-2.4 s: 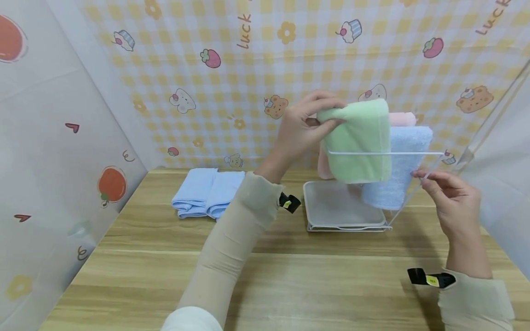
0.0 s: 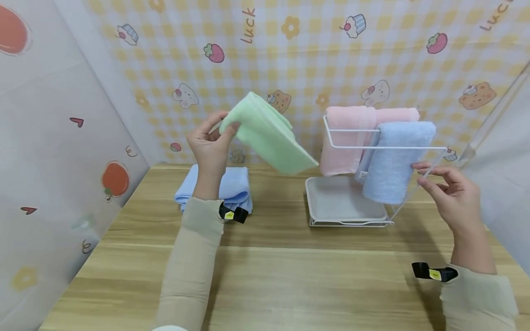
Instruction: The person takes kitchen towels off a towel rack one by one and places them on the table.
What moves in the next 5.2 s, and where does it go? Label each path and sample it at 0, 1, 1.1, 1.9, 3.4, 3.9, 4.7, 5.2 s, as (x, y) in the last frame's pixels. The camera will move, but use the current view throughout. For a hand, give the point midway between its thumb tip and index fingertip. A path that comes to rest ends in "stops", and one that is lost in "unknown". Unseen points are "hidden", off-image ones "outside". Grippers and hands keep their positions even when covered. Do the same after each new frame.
light green towel: (269, 134) (267, 193) (265, 195) (268, 190) (273, 192) (270, 192) (270, 193) (262, 180)
left hand: (231, 117) (249, 163) (251, 163) (258, 156) (267, 182) (258, 189) (258, 189) (272, 153)

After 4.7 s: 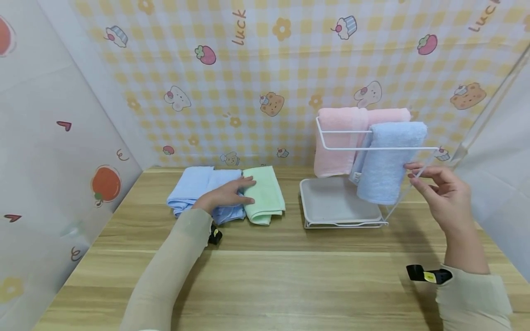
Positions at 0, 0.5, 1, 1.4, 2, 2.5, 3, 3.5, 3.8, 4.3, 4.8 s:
light green towel: (264, 195) (253, 180) stops
fluffy light blue towel: (388, 164) (388, 164) (388, 164) (388, 164) (388, 164) (388, 164) (387, 162) (386, 161) (388, 157) (394, 153) (389, 148)
left hand: (252, 191) (265, 155) (312, 132) (346, 123) (383, 120) (391, 129) (384, 130) (384, 127) (386, 121) (390, 114) (376, 114)

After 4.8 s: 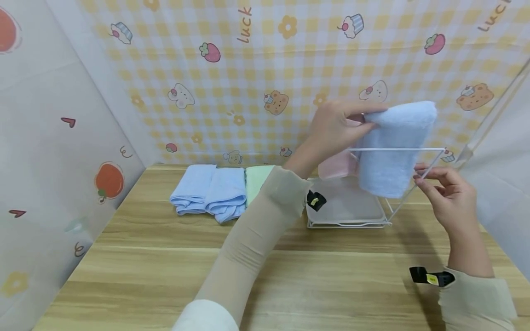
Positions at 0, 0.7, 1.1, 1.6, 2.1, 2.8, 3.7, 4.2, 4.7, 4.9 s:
fluffy light blue towel: (394, 149) (368, 144) (355, 138) (346, 117) (323, 106) (273, 144) (218, 195) (190, 217) (167, 241) (172, 246)
left hand: (382, 115) (344, 119) (323, 119) (299, 109) (265, 107) (230, 119) (188, 163) (161, 186) (135, 206) (148, 208)

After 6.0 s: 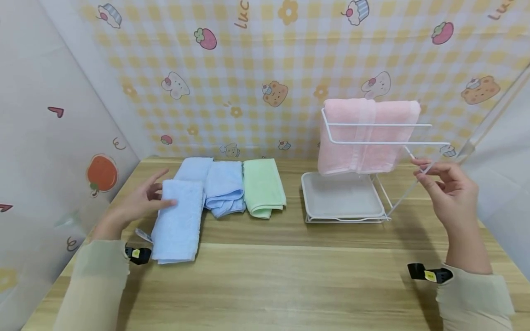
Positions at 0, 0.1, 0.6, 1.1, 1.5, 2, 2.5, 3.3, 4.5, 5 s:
fluffy light blue towel: (178, 222) (178, 222) (179, 226) (173, 237) stops
left hand: (167, 184) (167, 188) (168, 196) (166, 204) (163, 204) (167, 207) (169, 210) (200, 172) (312, 104) (330, 104)

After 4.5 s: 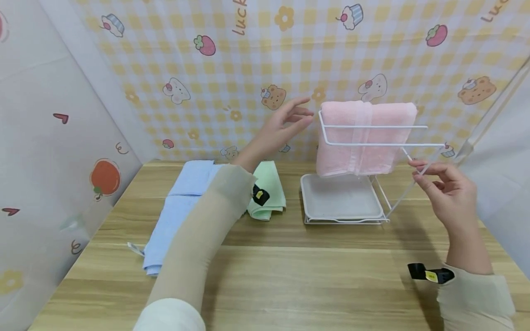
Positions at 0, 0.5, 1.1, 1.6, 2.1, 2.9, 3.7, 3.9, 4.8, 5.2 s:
pink hemmed towel: (343, 138) (343, 138) (346, 140) (343, 137) (340, 130) (343, 122) (335, 95) (328, 90) (286, 83) (272, 89)
left hand: (309, 107) (326, 107) (335, 107) (336, 104) (336, 95) (336, 99) (314, 78) (306, 77) (259, 79) (245, 87)

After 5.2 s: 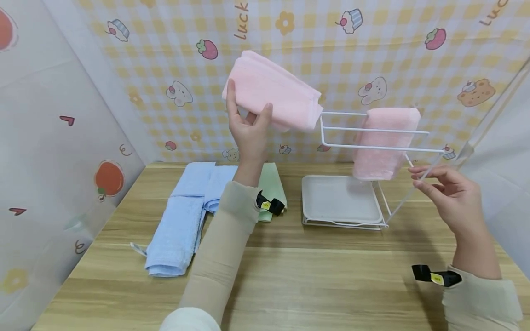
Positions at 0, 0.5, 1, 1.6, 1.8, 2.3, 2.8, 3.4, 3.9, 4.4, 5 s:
pink hemmed towel: (272, 91) (256, 106) (242, 124) (226, 150) (222, 160) (217, 183) (212, 203) (216, 226) (217, 232) stops
left hand: (247, 90) (229, 101) (214, 116) (199, 138) (199, 146) (199, 163) (201, 180) (208, 199) (210, 208) (205, 210) (204, 215)

